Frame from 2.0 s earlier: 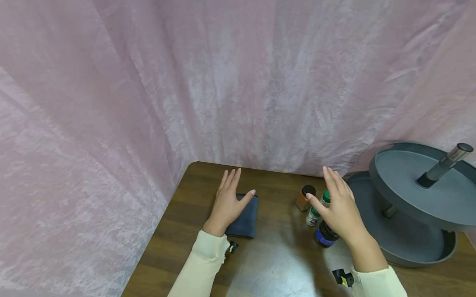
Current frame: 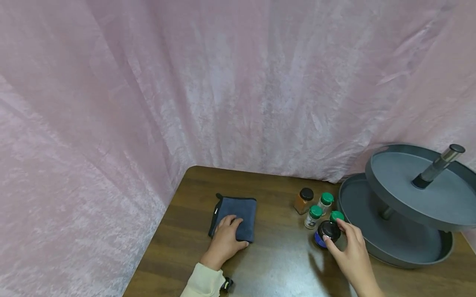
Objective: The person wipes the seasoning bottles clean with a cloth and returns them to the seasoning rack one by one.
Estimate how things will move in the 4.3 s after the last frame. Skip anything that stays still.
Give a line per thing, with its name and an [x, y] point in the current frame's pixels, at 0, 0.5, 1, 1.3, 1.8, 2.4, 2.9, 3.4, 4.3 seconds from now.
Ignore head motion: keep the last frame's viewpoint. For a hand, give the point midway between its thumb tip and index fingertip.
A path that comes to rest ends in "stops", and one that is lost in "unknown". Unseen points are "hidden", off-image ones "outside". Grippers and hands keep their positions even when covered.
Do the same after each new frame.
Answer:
blue-gray cloth: [234, 217] [234, 216] [235, 216] [235, 215] [249, 218] [274, 240] [277, 234] [280, 236] [275, 237]
dark jar with blue label: [326, 234] [326, 235] [326, 237] [322, 240] [312, 244] [293, 246] stops
left hand: [243, 230] [238, 227] [239, 226] [239, 222] [244, 216] [269, 229] [274, 235] [277, 239] [275, 233]
right hand: [327, 227] [328, 232] [324, 236] [320, 238] [308, 241] [288, 243] [284, 243] [287, 241] [282, 244]

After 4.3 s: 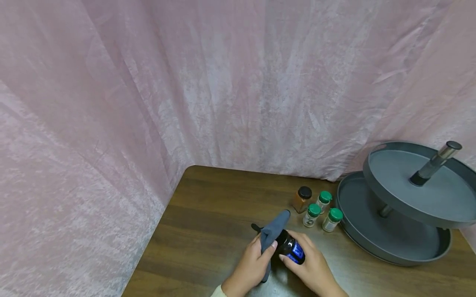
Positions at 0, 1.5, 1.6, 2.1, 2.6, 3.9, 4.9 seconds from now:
blue-gray cloth: [272, 235] [272, 237] [276, 236] [268, 236] [267, 234] [261, 235] [265, 237]
dark jar with blue label: [291, 247] [291, 246] [290, 248] [287, 249] [281, 244] [276, 241] [283, 240]

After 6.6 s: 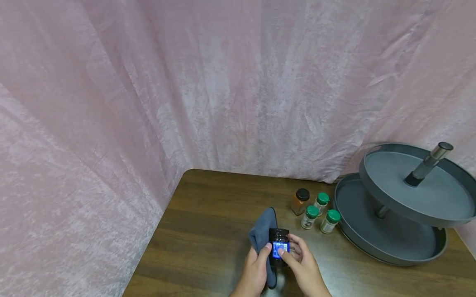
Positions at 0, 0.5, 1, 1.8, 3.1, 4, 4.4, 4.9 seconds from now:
dark jar with blue label: [280, 246] [286, 238] [277, 248] [284, 239] [282, 239] [284, 239] [282, 237] [280, 246]
left hand: [268, 238] [273, 244] [266, 235] [271, 242] [269, 236] [270, 235] [270, 236] [265, 226]

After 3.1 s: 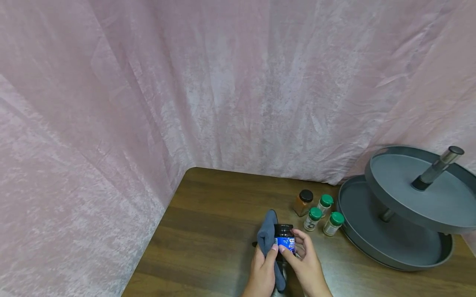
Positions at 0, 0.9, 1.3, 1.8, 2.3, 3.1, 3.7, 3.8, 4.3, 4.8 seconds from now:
blue-gray cloth: [268, 241] [269, 240] [269, 241] [269, 234] [269, 241] [267, 233] [279, 242] [277, 241] [268, 242] [273, 252]
dark jar with blue label: [285, 241] [286, 240] [285, 238] [283, 248] [286, 242] [281, 248] [294, 237] [291, 240] [293, 241] [297, 237]
left hand: [272, 237] [273, 237] [273, 237] [268, 227] [271, 235] [264, 224] [277, 235] [276, 232] [261, 225] [270, 243]
right hand: [283, 236] [286, 235] [286, 235] [282, 245] [285, 237] [281, 243] [294, 234] [291, 236] [288, 238] [293, 235]

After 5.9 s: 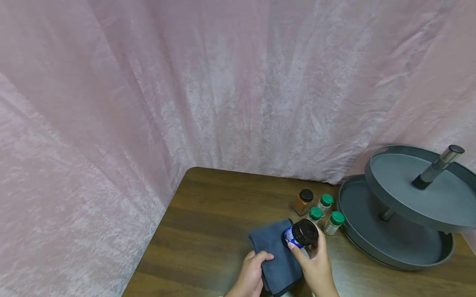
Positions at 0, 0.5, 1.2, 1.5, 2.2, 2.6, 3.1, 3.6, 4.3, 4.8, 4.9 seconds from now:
blue-gray cloth: [275, 256] [272, 256] [278, 263] [272, 257] [277, 264] [270, 254] [270, 252] [262, 246] [256, 244] stops
dark jar with blue label: [300, 235] [289, 240] [296, 236] [289, 242] [290, 241] [292, 243] [307, 234] [328, 223] [375, 200] [412, 183] [417, 182]
left hand: [273, 250] [268, 249] [275, 257] [269, 251] [275, 258] [267, 248] [264, 244] [255, 240] [248, 237] stops
right hand: [297, 231] [284, 237] [291, 233] [284, 239] [286, 238] [287, 239] [302, 230] [323, 220] [368, 197] [403, 182] [410, 180]

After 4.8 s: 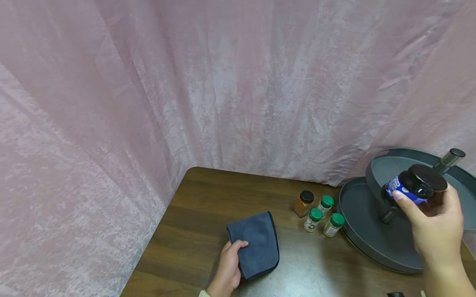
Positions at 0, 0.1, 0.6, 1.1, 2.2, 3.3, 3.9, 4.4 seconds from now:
dark jar with blue label: [414, 186] [417, 185] [427, 181] [418, 184] [419, 187] [432, 190] stops
right hand: [404, 185] [411, 183] [420, 178] [406, 184] [419, 182] [364, 192] [374, 204] [397, 218]

